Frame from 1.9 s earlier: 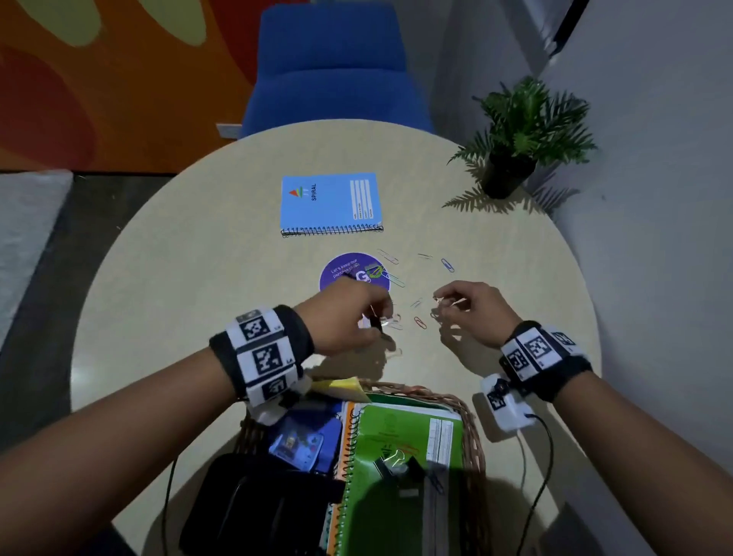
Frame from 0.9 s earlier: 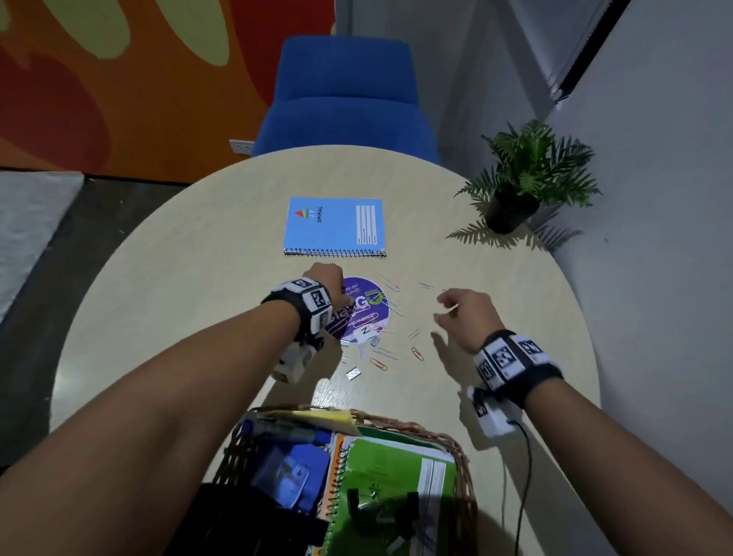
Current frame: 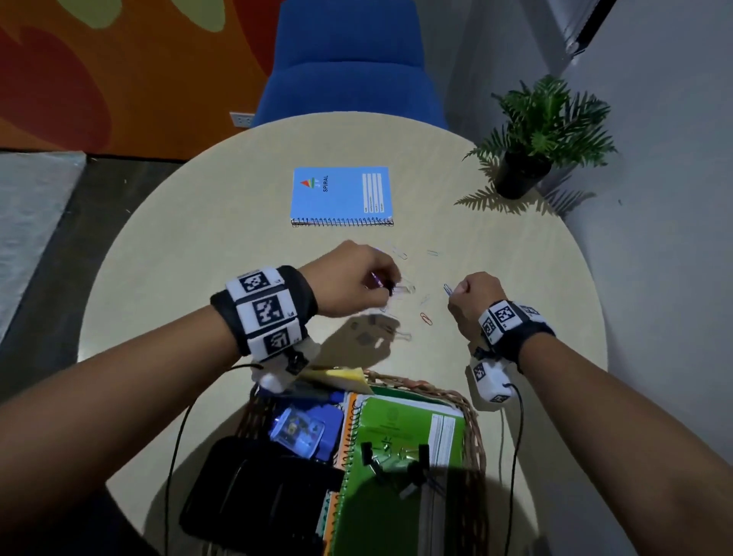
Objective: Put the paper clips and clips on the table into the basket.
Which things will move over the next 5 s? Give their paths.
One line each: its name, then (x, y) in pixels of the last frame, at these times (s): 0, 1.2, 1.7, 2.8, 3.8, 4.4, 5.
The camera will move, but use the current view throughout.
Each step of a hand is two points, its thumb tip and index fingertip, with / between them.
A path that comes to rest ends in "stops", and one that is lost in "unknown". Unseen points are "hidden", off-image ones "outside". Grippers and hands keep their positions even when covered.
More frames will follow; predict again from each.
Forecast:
black binder clip: (386, 283) (373, 440) stops
left hand: (384, 292)/(396, 288) (353, 304)/(352, 306) (387, 299)/(388, 301) (368, 309)/(361, 306) (386, 418)/(402, 421) (369, 325)/(357, 321) (355, 327)/(350, 320)
right hand: (460, 297)/(461, 305) (422, 324)/(434, 316) (434, 324)/(430, 330) (413, 321)/(408, 320) (439, 331)/(427, 329) (443, 333)/(431, 331) (438, 314)/(430, 315)

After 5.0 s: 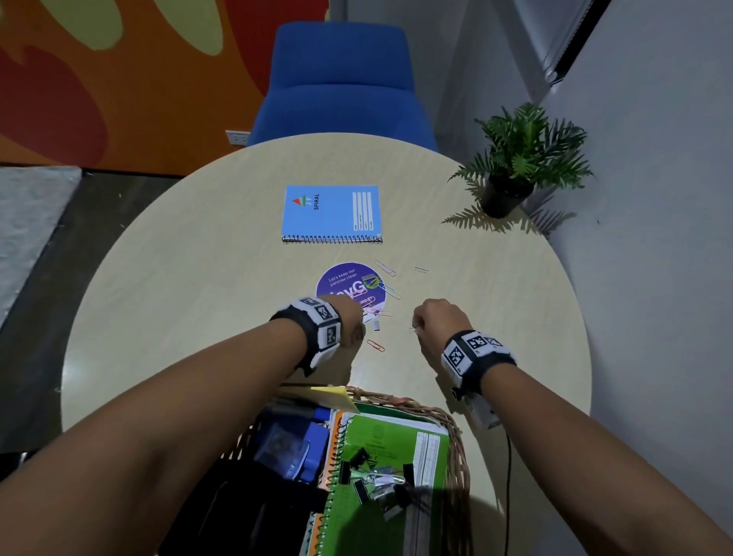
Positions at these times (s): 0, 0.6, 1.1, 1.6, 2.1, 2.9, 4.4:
left hand: (343, 344)/(338, 336) (382, 472)/(382, 445) (312, 292)/(311, 294) (336, 313)/(325, 300) (358, 324)/(359, 320) (330, 305)/(333, 301) (341, 346)/(345, 349)
right hand: (426, 331)/(418, 331) (440, 345)/(428, 346) (404, 374)/(395, 371) (372, 337)/(379, 328) (414, 341)/(413, 347) (425, 398)/(413, 401) (421, 418)/(412, 420)

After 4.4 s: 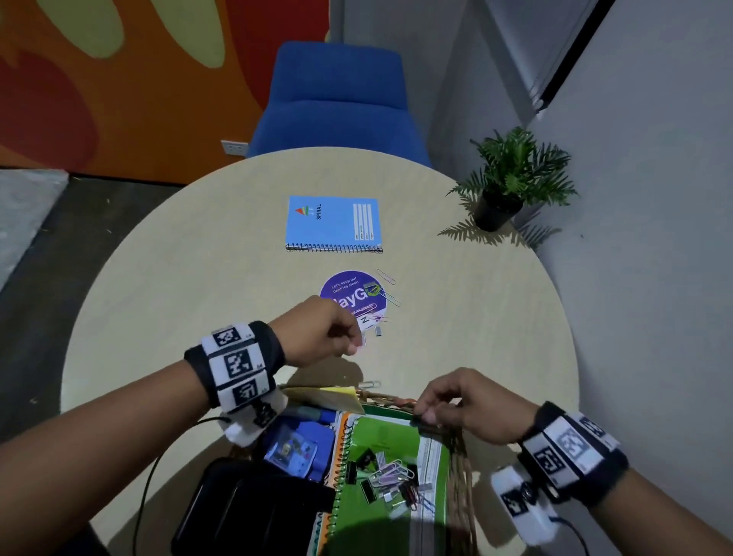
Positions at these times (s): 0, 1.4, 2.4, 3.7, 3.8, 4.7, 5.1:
left hand: (351, 348)/(354, 351) (368, 339)/(361, 343) (361, 427)/(376, 431) (345, 320)/(343, 318) (343, 318)/(337, 317) (330, 290)/(335, 290) (370, 285)/(363, 282)
right hand: (427, 416)/(418, 418) (419, 419)/(398, 410) (384, 337)/(379, 338) (389, 330)/(394, 329) (401, 334)/(403, 336) (428, 417)/(414, 417) (393, 304)/(396, 294)

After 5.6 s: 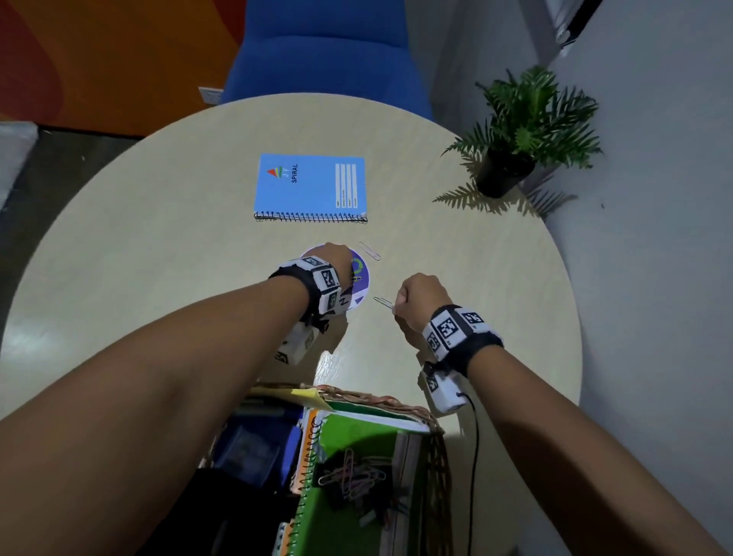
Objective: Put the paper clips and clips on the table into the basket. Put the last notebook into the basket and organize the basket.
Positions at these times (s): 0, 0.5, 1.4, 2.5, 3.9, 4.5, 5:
blue spiral notebook: (312, 187) (312, 187) (312, 187) (312, 187) (397, 368) (377, 510) (372, 514)
light blue paper clip: (384, 302) (381, 444) hidden hidden hidden hidden hidden
left hand: (345, 279)/(335, 283) (334, 313)/(336, 309) (327, 483)/(334, 474) (209, 230)/(212, 229) (304, 309)/(334, 290) (345, 429)/(360, 385) (109, 421)/(129, 409)
right hand: (403, 307)/(400, 309) (417, 435)/(400, 443) (373, 275)/(379, 273) (386, 285)/(386, 262) (466, 465)/(473, 440) outside outside/(467, 548)

